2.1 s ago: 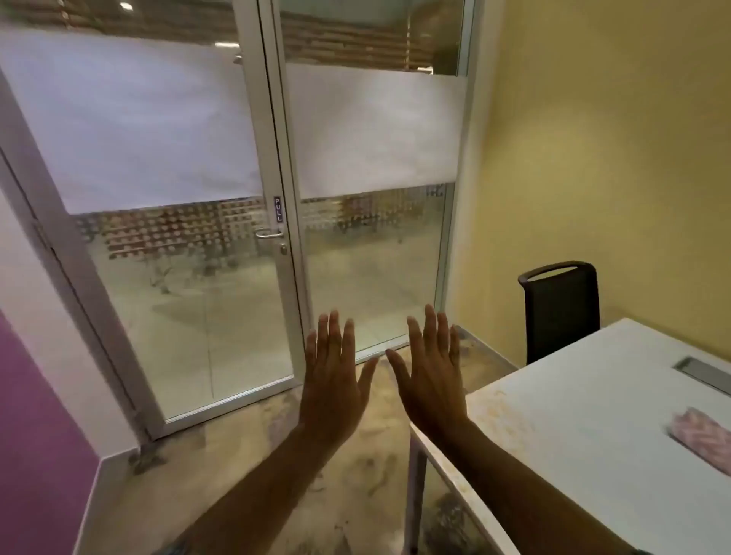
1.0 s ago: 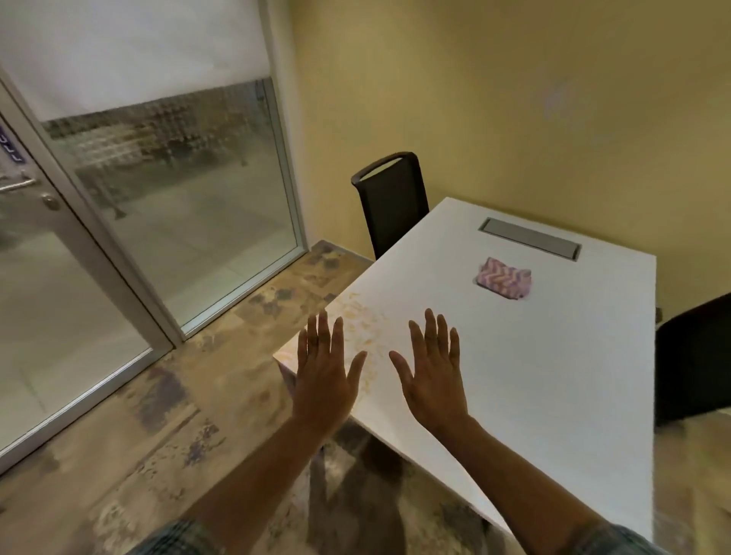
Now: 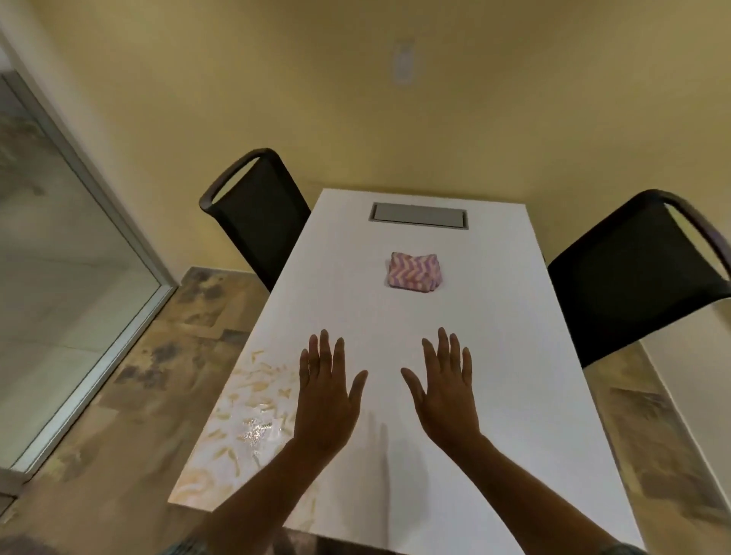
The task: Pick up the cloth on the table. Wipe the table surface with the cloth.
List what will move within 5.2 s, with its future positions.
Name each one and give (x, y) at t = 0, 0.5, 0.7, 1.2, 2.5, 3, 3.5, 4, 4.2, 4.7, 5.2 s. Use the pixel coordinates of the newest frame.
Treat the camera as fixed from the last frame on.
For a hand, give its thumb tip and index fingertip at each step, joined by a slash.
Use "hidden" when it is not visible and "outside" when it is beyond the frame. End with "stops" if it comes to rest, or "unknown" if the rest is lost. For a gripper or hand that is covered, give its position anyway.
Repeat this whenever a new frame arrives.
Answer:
pink and cream zigzag cloth: (413, 272) (413, 272) (413, 272) (413, 272) (411, 273) (397, 286) (371, 313) (347, 337) (345, 347) (340, 404) (328, 418)
left hand: (361, 372)/(338, 340) (392, 326)/(372, 302) (402, 305)/(381, 287) (398, 273)/(383, 264) (405, 270)/(395, 276) (391, 282)/(385, 285) (369, 304)/(368, 305) (318, 313)/(325, 331) (301, 333)/(302, 346) (247, 388)/(250, 372) (225, 376)/(231, 357)
right hand: (409, 369)/(427, 341) (428, 321)/(445, 302) (435, 308)/(450, 291) (424, 275)/(438, 264) (419, 276)/(418, 280) (404, 302)/(410, 284) (379, 323)/(378, 298) (350, 350)/(349, 330) (347, 359)/(343, 342) (343, 423)/(345, 403) (322, 437)/(333, 419)

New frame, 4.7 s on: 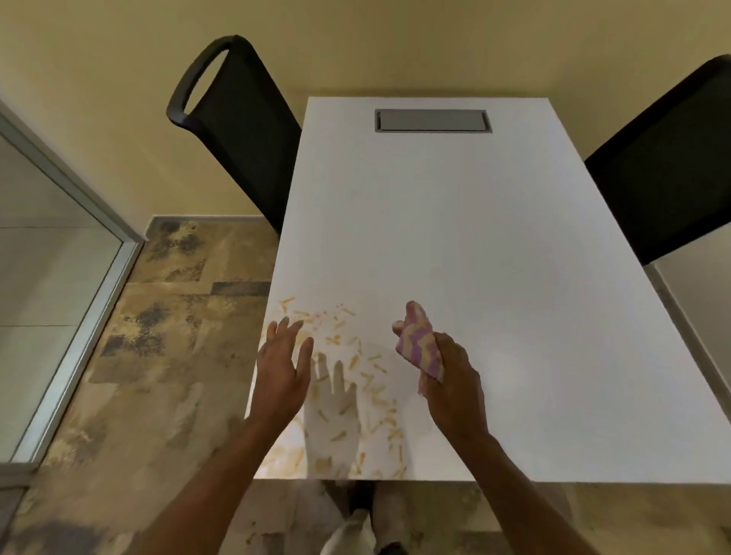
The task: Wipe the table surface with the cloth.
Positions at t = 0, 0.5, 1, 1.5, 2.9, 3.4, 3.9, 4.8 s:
pink and cream zigzag cloth: (419, 344) (407, 362) (349, 323) (361, 300) (300, 302) (334, 319) (299, 304) (278, 326)
left hand: (308, 343)/(302, 324) (271, 333)/(270, 309) (291, 291)/(309, 289) (314, 269)/(329, 250) (320, 256)/(340, 251) (319, 262)/(341, 257) (317, 258)/(342, 258) (315, 264)/(340, 262)
right hand: (434, 366)/(430, 343) (415, 386)/(421, 363) (339, 356)/(366, 324) (353, 339)/(373, 304) (280, 308)/(308, 278) (334, 303)/(357, 307) (285, 297)/(311, 288) (265, 314)/(293, 309)

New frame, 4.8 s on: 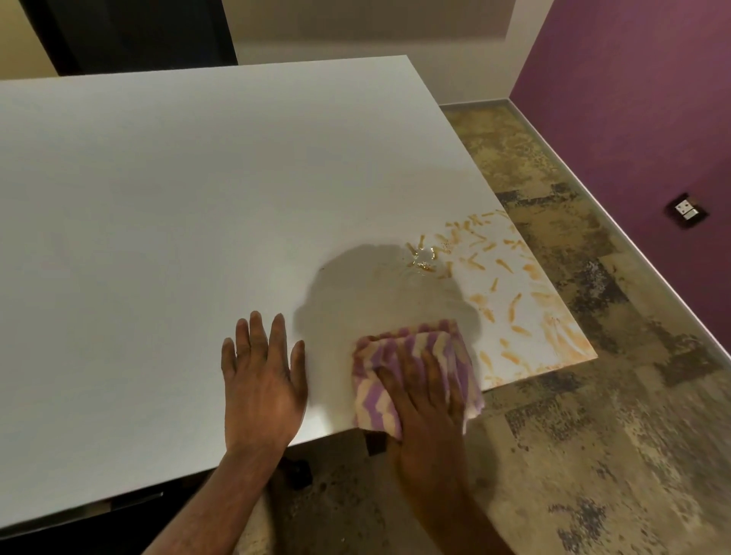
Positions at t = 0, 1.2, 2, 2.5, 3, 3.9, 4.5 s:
pink and cream zigzag cloth: (416, 378) (453, 312) (455, 294) (416, 350) (386, 286) (406, 340) (419, 339)
left hand: (298, 346)/(275, 323) (323, 329)/(310, 301) (314, 299)/(304, 277) (309, 292)/(303, 275) (307, 288)/(304, 270) (317, 293)/(312, 276) (325, 298)/(317, 281)
right hand: (389, 429)/(386, 360) (424, 323)/(432, 281) (428, 302)/(435, 264) (395, 391)/(390, 341) (354, 300)/(358, 261) (376, 380)/(372, 328) (387, 370)/(390, 314)

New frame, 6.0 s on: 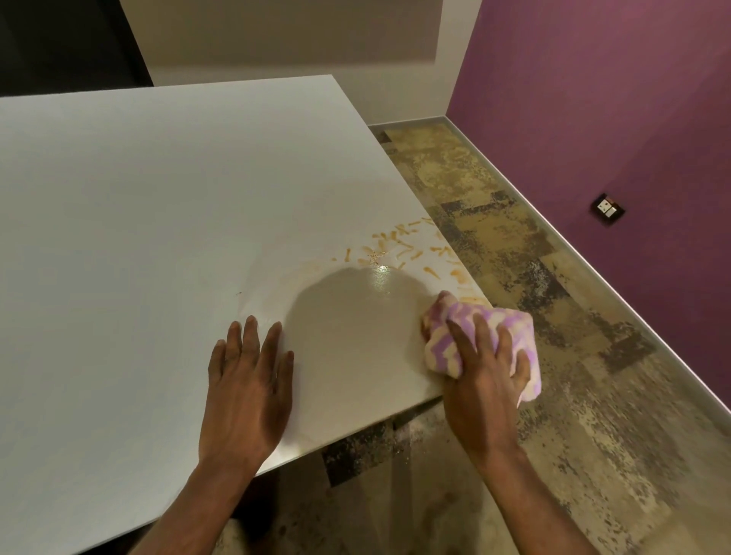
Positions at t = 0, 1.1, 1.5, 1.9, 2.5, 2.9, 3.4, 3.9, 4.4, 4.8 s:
pink and cream zigzag cloth: (483, 346) (487, 340) (470, 316) (366, 348) (310, 298) (330, 266) (394, 247) (442, 292) (378, 262) (389, 228)
left hand: (282, 355)/(271, 330) (291, 357)/(281, 326) (288, 354)/(277, 323) (280, 331)/(267, 305) (238, 292)/(232, 271) (266, 289)/(254, 264) (273, 289)/(263, 273) (278, 290)/(266, 276) (292, 290)/(278, 274) (293, 295)/(280, 275)
right hand: (451, 373)/(456, 320) (455, 366)/(459, 315) (429, 328)/(438, 282) (324, 386)/(326, 325) (260, 325)/(263, 279) (284, 281)/(297, 241) (363, 257)/(369, 220) (413, 326)/(412, 270) (343, 282)/(343, 245) (358, 236)/(364, 205)

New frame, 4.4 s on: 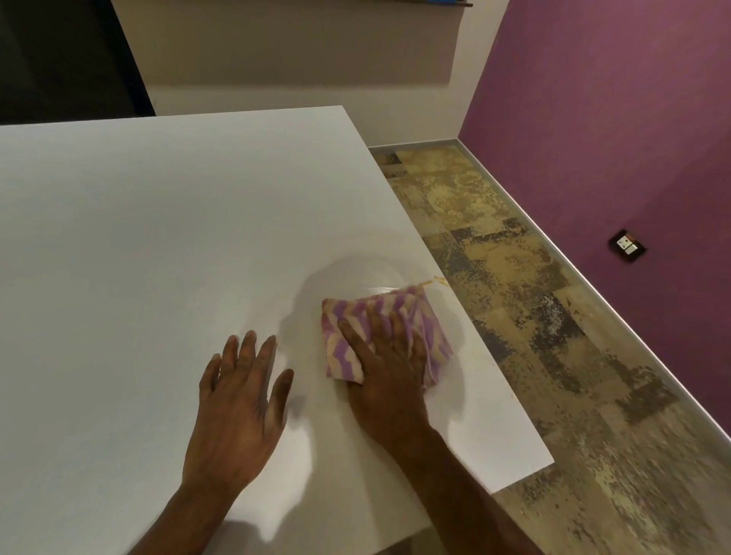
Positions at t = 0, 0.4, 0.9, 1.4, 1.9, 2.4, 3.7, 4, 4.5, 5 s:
pink and cream zigzag cloth: (384, 336) (397, 292) (442, 298) (501, 399) (400, 464) (284, 405) (431, 313) (451, 365) (363, 523) (255, 472)
left hand: (282, 376)/(270, 346) (284, 379)/(272, 346) (287, 379)/(275, 347) (285, 379)/(274, 347) (277, 374)/(269, 340) (166, 385)/(173, 357) (199, 386)/(196, 360) (198, 387)/(197, 361) (183, 452)/(189, 405) (181, 486)/(154, 439)
right hand: (343, 360)/(345, 315) (362, 300)/(371, 264) (408, 304)/(426, 269) (466, 429)/(478, 364) (338, 522)/(358, 453) (228, 454)/(238, 388) (393, 322)/(413, 285) (406, 387)/(428, 341) outside/(322, 507) (189, 535)/(201, 455)

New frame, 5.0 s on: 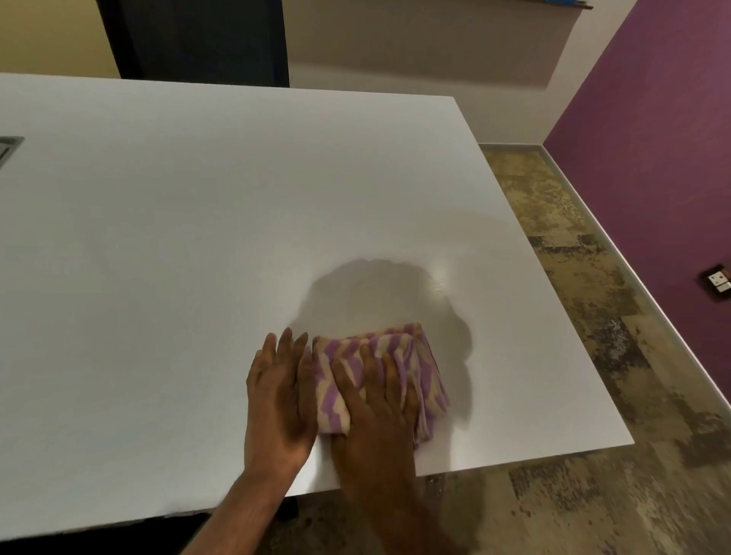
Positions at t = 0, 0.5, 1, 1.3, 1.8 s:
pink and cream zigzag cloth: (378, 382) (376, 307) (428, 286) (483, 290) (576, 357)
left hand: (322, 378)/(303, 340) (323, 359)/(315, 328) (338, 353)/(327, 317) (342, 359)/(327, 333) (340, 363)/(325, 333)
right hand: (326, 415)/(338, 360) (328, 325)/(346, 278) (394, 295)/(408, 257) (448, 298)/(461, 262) (529, 370)/(555, 332)

